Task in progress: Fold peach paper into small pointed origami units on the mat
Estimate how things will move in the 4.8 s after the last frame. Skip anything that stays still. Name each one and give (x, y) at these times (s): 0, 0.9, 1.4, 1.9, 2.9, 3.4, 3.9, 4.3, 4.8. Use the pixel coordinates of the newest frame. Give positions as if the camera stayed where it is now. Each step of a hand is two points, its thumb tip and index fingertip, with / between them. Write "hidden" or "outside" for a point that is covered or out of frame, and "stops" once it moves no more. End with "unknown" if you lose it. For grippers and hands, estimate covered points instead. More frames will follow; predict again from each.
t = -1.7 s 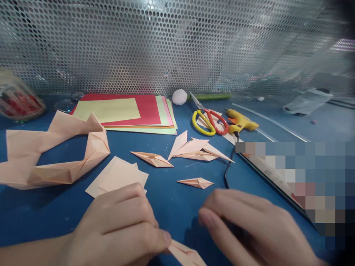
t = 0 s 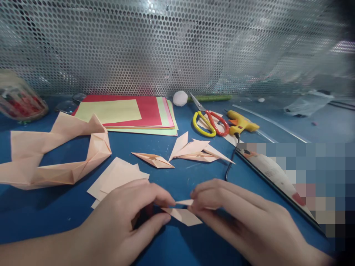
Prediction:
pointed peach origami unit: (183, 216) (190, 221) (193, 179) (196, 178) stops
pointed peach origami unit: (191, 203) (187, 213) (191, 189) (193, 170) (196, 170) stops
peach paper square: (126, 177) (126, 177) (126, 177) (133, 189) (165, 218) (164, 222) (164, 222) (164, 223) (168, 225)
left hand: (161, 210)/(173, 209) (165, 214)/(171, 223) (168, 199)/(164, 186) (142, 204)/(135, 168) (157, 208)/(164, 200) (155, 198)/(169, 193) (172, 231)/(174, 224) (161, 225)/(167, 226) (159, 222)/(168, 228)
right hand: (198, 204)/(198, 216) (184, 225)/(175, 225) (202, 178)/(190, 184) (199, 188)/(187, 191) (190, 213)/(176, 212) (181, 227)/(180, 235) (184, 218)/(182, 229) (182, 220)/(170, 224) (180, 215)/(170, 222)

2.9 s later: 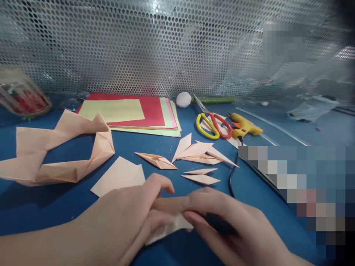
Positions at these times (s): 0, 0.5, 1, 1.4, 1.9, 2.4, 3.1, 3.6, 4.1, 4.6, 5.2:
peach paper square: (169, 219) (168, 223) (168, 224) (168, 224) (172, 226) (175, 223) (174, 221) stops
left hand: (160, 209)/(167, 201) (159, 199)/(172, 194) (176, 233)/(177, 226) (164, 226)/(170, 228) (162, 223)/(171, 229) (163, 216)/(175, 225) (160, 210)/(173, 222) (159, 210)/(173, 220) (153, 212)/(164, 227) (158, 216)/(168, 216) (181, 258)/(187, 230)
right hand: (194, 215)/(181, 214) (184, 229)/(183, 237) (188, 220)/(185, 231) (185, 222)/(173, 225) (183, 216)/(173, 224) (190, 217)/(176, 222) (191, 214)/(172, 220) (189, 208)/(174, 218) (193, 208)/(176, 222) (192, 205)/(177, 218) (190, 206)/(179, 225)

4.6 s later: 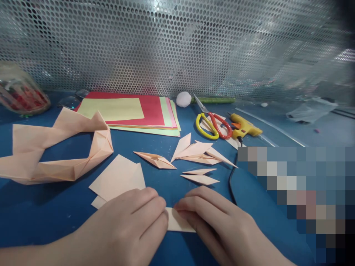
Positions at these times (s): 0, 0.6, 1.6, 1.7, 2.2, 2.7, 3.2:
left hand: (156, 216)/(166, 216) (179, 259)/(185, 231) (153, 228)/(153, 239) (140, 218)/(141, 237) (152, 234)/(161, 238) (146, 215)/(158, 225) (151, 220)/(161, 238)
right hand: (191, 205)/(176, 219) (189, 207)/(178, 225) (185, 208)/(176, 222) (186, 208)/(176, 221) (182, 222)/(168, 215) (220, 227)/(178, 218) (197, 225)/(185, 246)

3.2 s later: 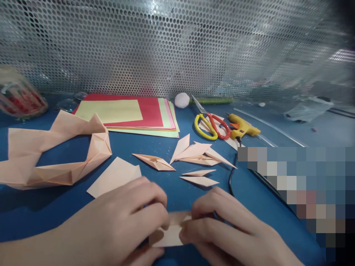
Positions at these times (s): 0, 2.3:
peach paper square: (172, 230) (187, 216)
left hand: (150, 223)/(160, 243) (157, 235)/(171, 234)
right hand: (197, 228)/(185, 250) (187, 213)/(180, 206)

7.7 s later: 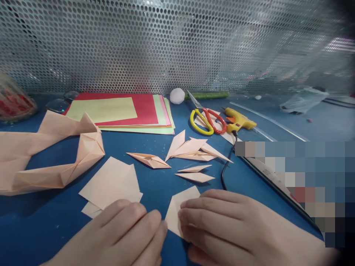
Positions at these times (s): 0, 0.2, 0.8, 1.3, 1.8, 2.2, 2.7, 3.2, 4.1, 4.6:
peach paper square: (180, 211) (180, 208) (181, 207) (181, 207) (184, 207) (185, 208) (185, 209) (185, 210) (191, 235) (193, 242)
left hand: (153, 239)/(162, 231) (156, 235)/(161, 233) (158, 241)/(170, 233) (160, 235)/(168, 229) (156, 233)/(172, 231) (158, 230)/(172, 229) (160, 233)/(175, 227) (154, 237)/(166, 237) (159, 237)/(174, 233) (178, 246)/(181, 209)
right hand: (189, 236)/(177, 238) (180, 238)/(170, 230) (188, 220)/(177, 234) (178, 212)/(191, 223) (182, 207)/(199, 226) (190, 209)/(202, 230) (205, 208)/(199, 221) (203, 217)/(206, 246) (186, 214)/(174, 219) (190, 210)/(181, 234)

